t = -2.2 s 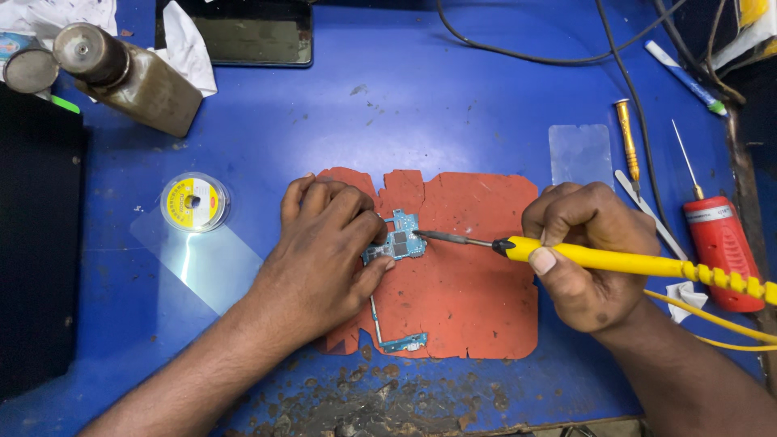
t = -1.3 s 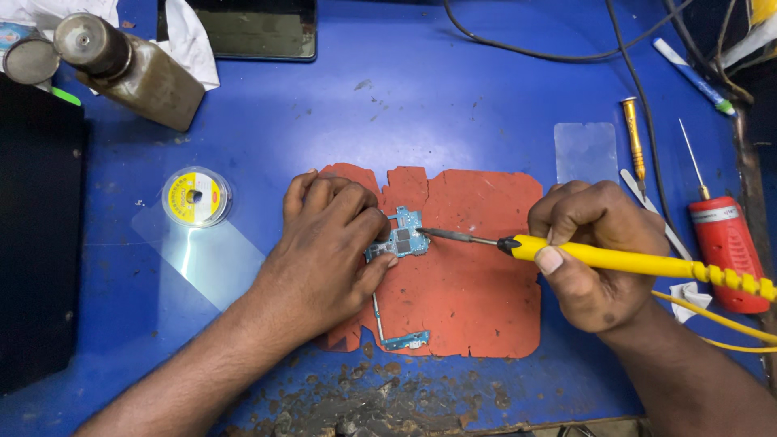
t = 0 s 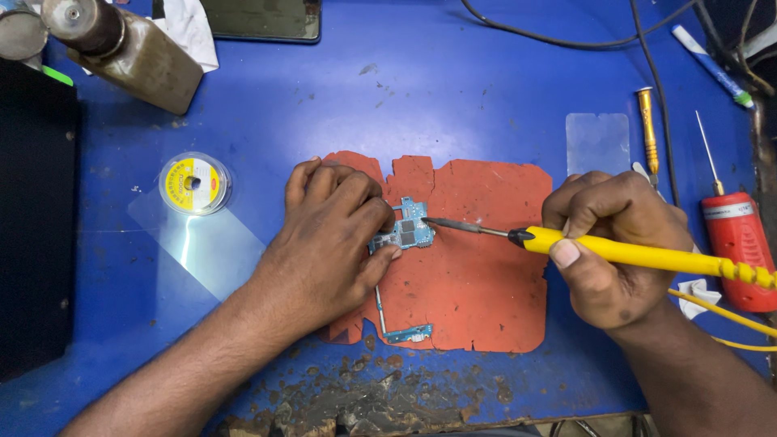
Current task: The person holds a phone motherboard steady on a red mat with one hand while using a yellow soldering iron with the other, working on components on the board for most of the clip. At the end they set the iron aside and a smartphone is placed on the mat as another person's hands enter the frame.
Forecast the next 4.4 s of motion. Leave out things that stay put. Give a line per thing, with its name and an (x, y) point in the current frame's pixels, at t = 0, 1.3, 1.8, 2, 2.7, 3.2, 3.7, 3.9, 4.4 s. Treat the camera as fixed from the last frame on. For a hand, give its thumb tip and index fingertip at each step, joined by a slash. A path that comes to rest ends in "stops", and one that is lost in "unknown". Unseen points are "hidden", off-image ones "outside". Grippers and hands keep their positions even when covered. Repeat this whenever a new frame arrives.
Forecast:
yellow soldering iron: (595, 248) (611, 240) (614, 224) (592, 219) (553, 215) (558, 221) (553, 219) stops
blue phone motherboard: (408, 231) (416, 223) (415, 213) (405, 211) (395, 206) stops
left hand: (392, 257)/(383, 225) (402, 247)/(393, 217) (398, 241)/(389, 208) (390, 237)/(381, 204) (380, 231)/(372, 201) (382, 234)/(376, 205) stops
right hand: (562, 235)/(580, 225) (572, 228)/(590, 219) (573, 214)/(592, 205) (557, 208)/(574, 200) (528, 206)/(544, 198) (532, 211)/(550, 204) (528, 209)/(547, 204) stops

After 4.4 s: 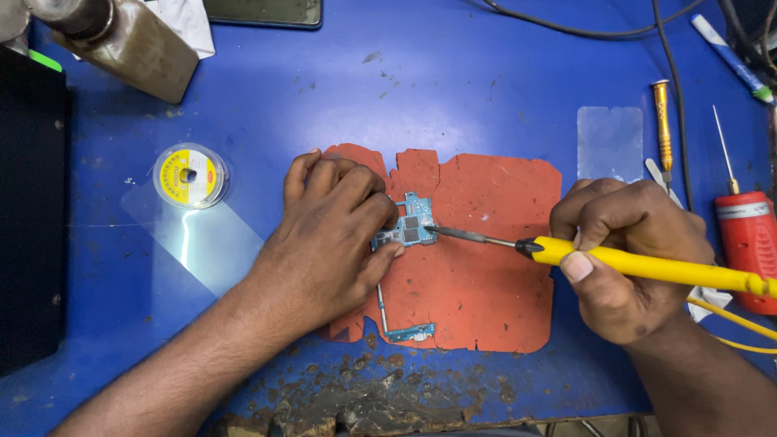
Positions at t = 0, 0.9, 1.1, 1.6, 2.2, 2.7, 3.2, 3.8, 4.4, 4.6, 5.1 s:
yellow soldering iron: (601, 259) (602, 262) (601, 261) (606, 262) (533, 245) (521, 239) (520, 241) (551, 247) (566, 252) (556, 249) (546, 247)
blue phone motherboard: (412, 227) (413, 227) (408, 227) (410, 225) (377, 218) (378, 215) (378, 217) (394, 219) (397, 222) (391, 220) (388, 222)
left hand: (394, 253)/(388, 220) (397, 256)/(388, 222) (391, 256)/(383, 222) (395, 252)/(386, 220) (364, 245)/(355, 213) (366, 240)/(359, 210) (366, 242)/(357, 212) (380, 244)/(374, 213) (382, 248)/(374, 216) (378, 247)/(369, 215) (375, 247)/(367, 216)
right hand: (569, 246)/(589, 236) (567, 250)/(586, 239) (571, 249)/(588, 241) (577, 249)/(594, 242) (517, 234)/(534, 225) (507, 229)/(523, 221) (505, 231)/(524, 220) (532, 234)/(546, 228) (545, 241)/(559, 231) (537, 237)/(553, 228) (528, 235)/(545, 227)

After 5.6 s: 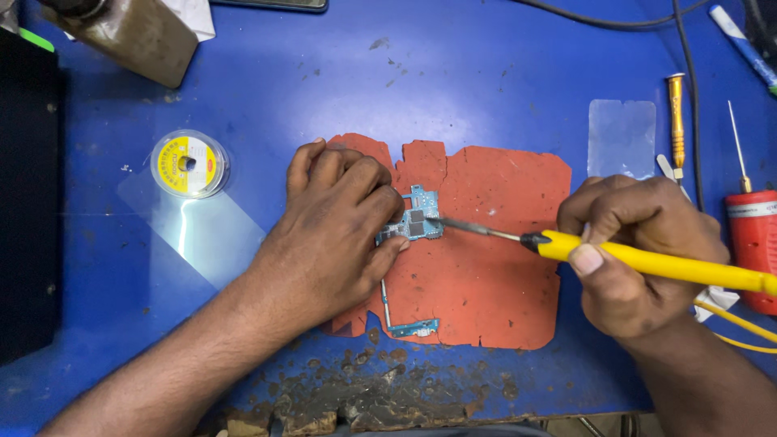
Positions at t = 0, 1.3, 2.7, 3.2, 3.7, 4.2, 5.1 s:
yellow soldering iron: (605, 254) outside (660, 281) (648, 277) (649, 272) (643, 273) (642, 266)
right hand: (582, 240)/(599, 230) outside (653, 277)/(659, 250) (628, 271)/(635, 245) (619, 267)/(627, 243) (624, 268)/(629, 242) (622, 260)/(629, 235)

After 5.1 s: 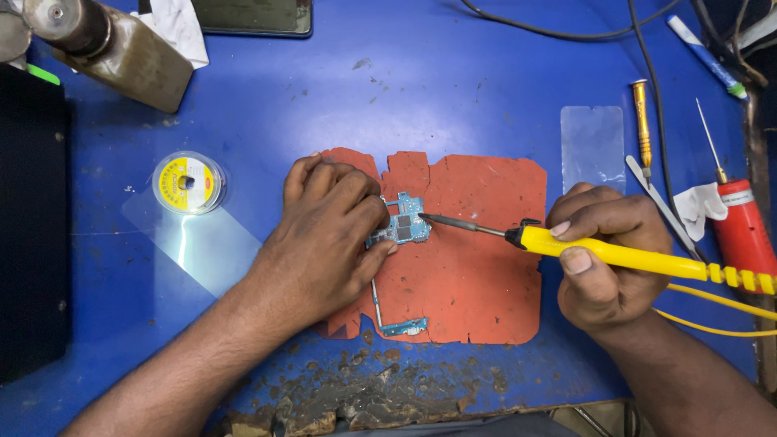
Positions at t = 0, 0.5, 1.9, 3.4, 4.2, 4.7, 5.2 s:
right hand: (573, 245)/(581, 224) (570, 247)/(573, 229) (567, 246)/(574, 228) (567, 253)/(571, 234) stops

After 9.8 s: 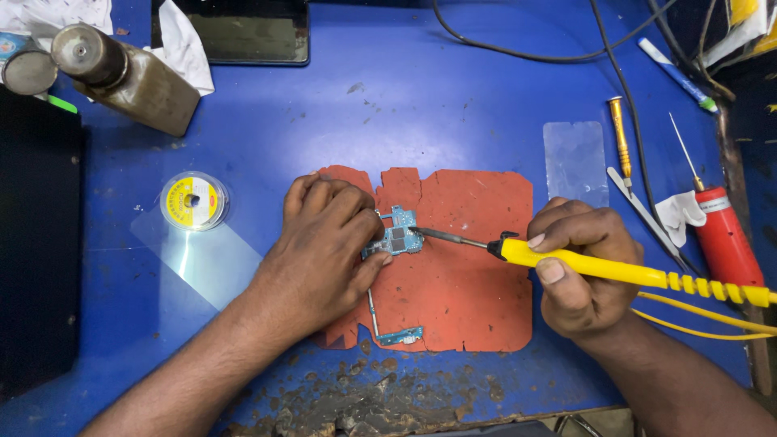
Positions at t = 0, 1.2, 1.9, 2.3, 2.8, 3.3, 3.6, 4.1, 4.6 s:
yellow soldering iron: (573, 262) (574, 265) (575, 269) (583, 268) (587, 270) (586, 273) (588, 276) (591, 277) (575, 279)
blue phone motherboard: (398, 237) (398, 237) (398, 238) (399, 239) (414, 241) stops
left hand: (386, 262)/(375, 235) (386, 263)/(375, 234) (387, 262)/(373, 237) (378, 269)/(370, 234) (395, 269)/(383, 241) (391, 269)/(382, 239) (392, 269)/(382, 239) (392, 268)/(383, 238) (373, 275)/(382, 239)
right hand: (549, 254)/(553, 240) (548, 256)/(551, 241) (548, 260)/(550, 245) (559, 263)/(584, 241) (572, 267)/(607, 240) (568, 272)/(604, 244) (566, 272)/(597, 248) (567, 274)/(597, 250) (551, 277)/(581, 254)

